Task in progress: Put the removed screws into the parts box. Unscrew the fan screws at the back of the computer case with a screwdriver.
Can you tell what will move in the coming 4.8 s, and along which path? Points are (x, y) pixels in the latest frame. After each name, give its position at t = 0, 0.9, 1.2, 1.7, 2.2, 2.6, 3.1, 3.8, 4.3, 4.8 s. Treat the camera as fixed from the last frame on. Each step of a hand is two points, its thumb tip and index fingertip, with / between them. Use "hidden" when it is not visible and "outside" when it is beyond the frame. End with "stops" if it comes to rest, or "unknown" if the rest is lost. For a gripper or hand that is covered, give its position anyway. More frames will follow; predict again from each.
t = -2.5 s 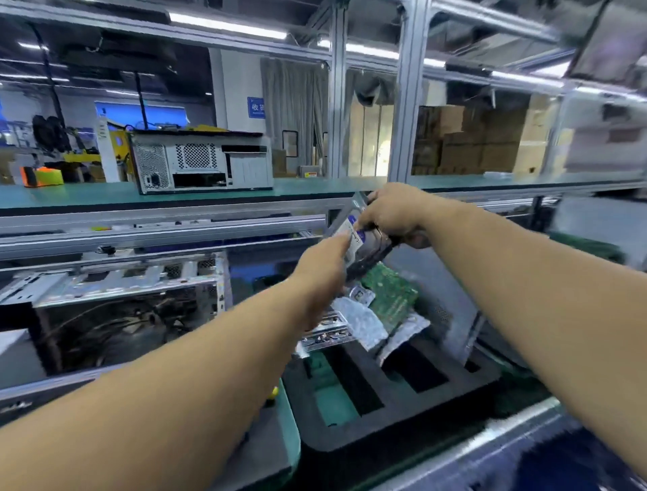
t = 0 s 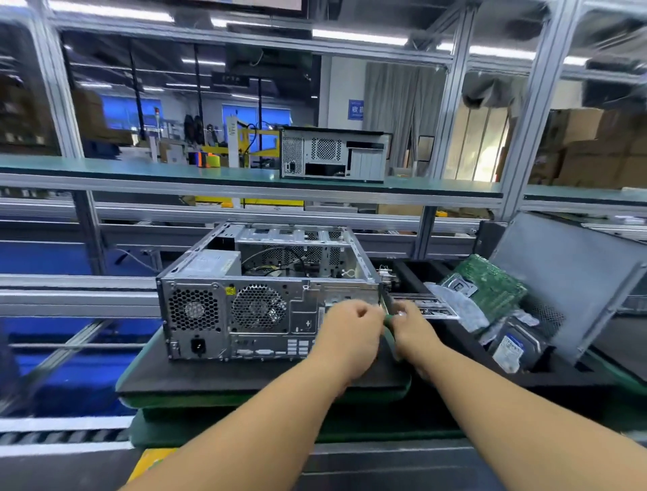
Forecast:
green and yellow screwdriver: (388, 316) (374, 294) (323, 301) (313, 302) (313, 295) (318, 281) (314, 282) (315, 275) stops
left hand: (379, 311)/(379, 330) (285, 294)/(291, 313) (267, 289)/(268, 305) (305, 273)/(311, 272) (306, 273)/(312, 271) (306, 264)/(307, 272) (316, 265)/(317, 268) (310, 256)/(315, 265) (303, 264)/(314, 262) (309, 254)/(314, 261)
right hand: (389, 312)/(388, 310) (391, 310)/(374, 296) (331, 313)/(322, 312) (318, 307)/(308, 313) (317, 296)/(308, 307) (317, 283)/(302, 283) (316, 277)/(324, 282) (312, 284)/(316, 275) (307, 289)/(315, 277) (311, 280)/(322, 279)

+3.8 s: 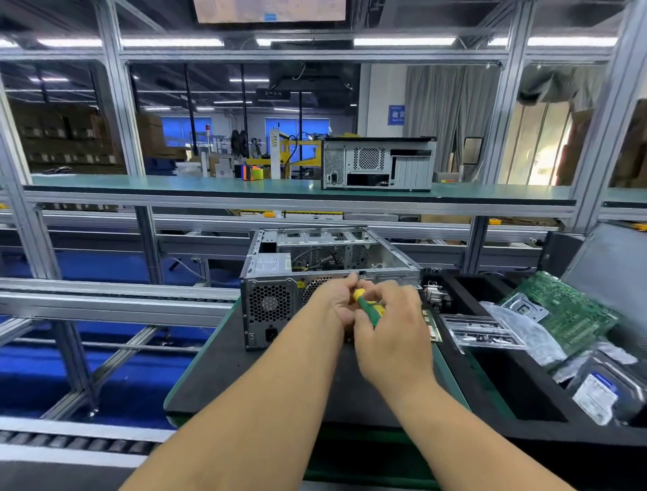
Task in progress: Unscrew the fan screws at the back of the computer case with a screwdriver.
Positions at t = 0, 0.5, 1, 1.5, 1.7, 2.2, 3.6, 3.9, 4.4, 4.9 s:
right hand: (360, 311)/(364, 301) (355, 316)/(363, 303) (359, 306)/(372, 305) (372, 295)/(380, 307) (365, 322)/(360, 307) (367, 324)/(362, 301) (364, 324)/(373, 314) (365, 323)/(365, 299) (362, 333)/(364, 307) (367, 338)/(363, 310)

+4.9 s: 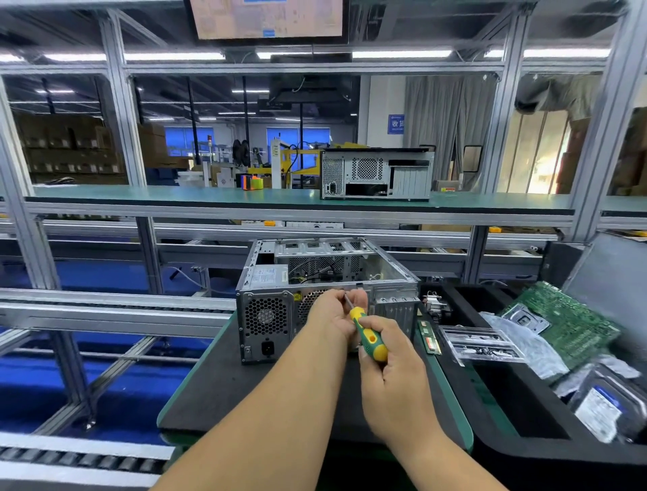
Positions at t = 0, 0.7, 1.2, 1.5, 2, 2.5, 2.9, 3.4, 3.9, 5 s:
green and yellow screwdriver: (363, 326) (363, 350) (359, 368) (359, 369) (358, 365) (360, 369) (361, 368) (365, 369) (367, 362) (359, 361)
left hand: (348, 294)/(353, 292) (345, 336)/(353, 332) (343, 337)/(357, 337) (345, 337)/(358, 337) (348, 336)/(356, 340) (350, 335)/(356, 343) (351, 333)/(357, 348) (349, 334)/(361, 343) (353, 333)/(360, 340) (348, 332)/(355, 335)
right hand: (363, 352)/(358, 325) (363, 380)/(357, 350) (352, 393)/(354, 375) (352, 393)/(355, 376) (351, 372)/(362, 367) (353, 384)/(355, 366) (352, 374)/(373, 363) (363, 391)/(358, 376) (372, 363)/(385, 366) (364, 368)/(375, 362)

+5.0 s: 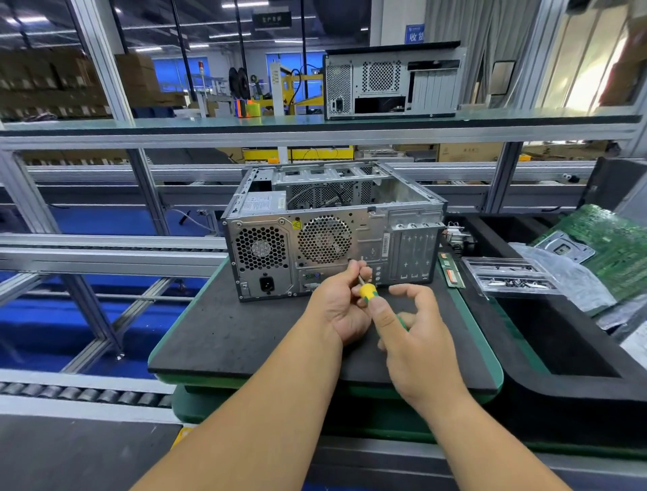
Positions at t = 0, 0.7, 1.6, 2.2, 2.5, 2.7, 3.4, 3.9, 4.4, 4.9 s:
right hand: (377, 303)/(391, 296) (366, 325)/(364, 302) (372, 313)/(374, 291) (373, 317)/(369, 298) (382, 299)/(383, 288) (372, 313)/(373, 296) (363, 324)/(370, 297) (366, 328)/(367, 304) (374, 326)/(381, 303) (374, 329)/(374, 303)

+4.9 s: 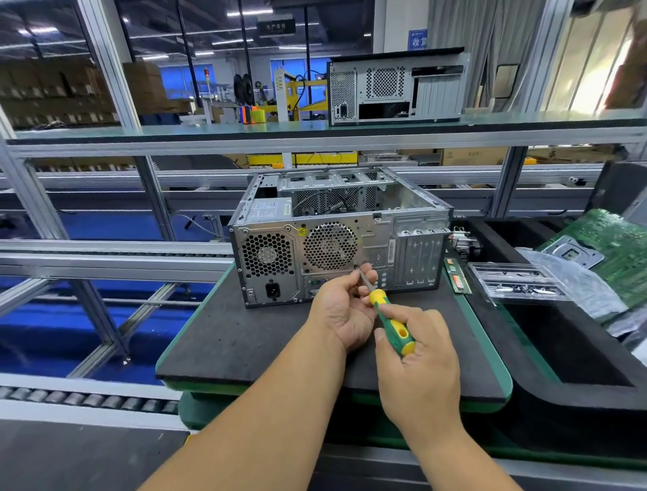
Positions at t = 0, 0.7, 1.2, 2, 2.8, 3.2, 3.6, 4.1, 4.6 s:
green and yellow screwdriver: (385, 312) (383, 309) (385, 311) (382, 312) (413, 307) (405, 306) (344, 285) (320, 266) (315, 269)
left hand: (361, 276)/(373, 271) (359, 275)/(373, 271) (362, 278)/(374, 273) (364, 274)/(374, 278) (361, 267)/(367, 267) (347, 290)/(351, 293) (308, 266)/(324, 270) (312, 240)/(318, 242) (311, 242)/(318, 244)
right hand: (380, 336)/(381, 311) (378, 332)/(380, 307) (375, 332)/(381, 309) (372, 326)/(388, 310) (417, 316)/(422, 303) (407, 318)/(412, 303) (340, 299)/(347, 275) (312, 278)/(315, 257) (305, 284)/(308, 264)

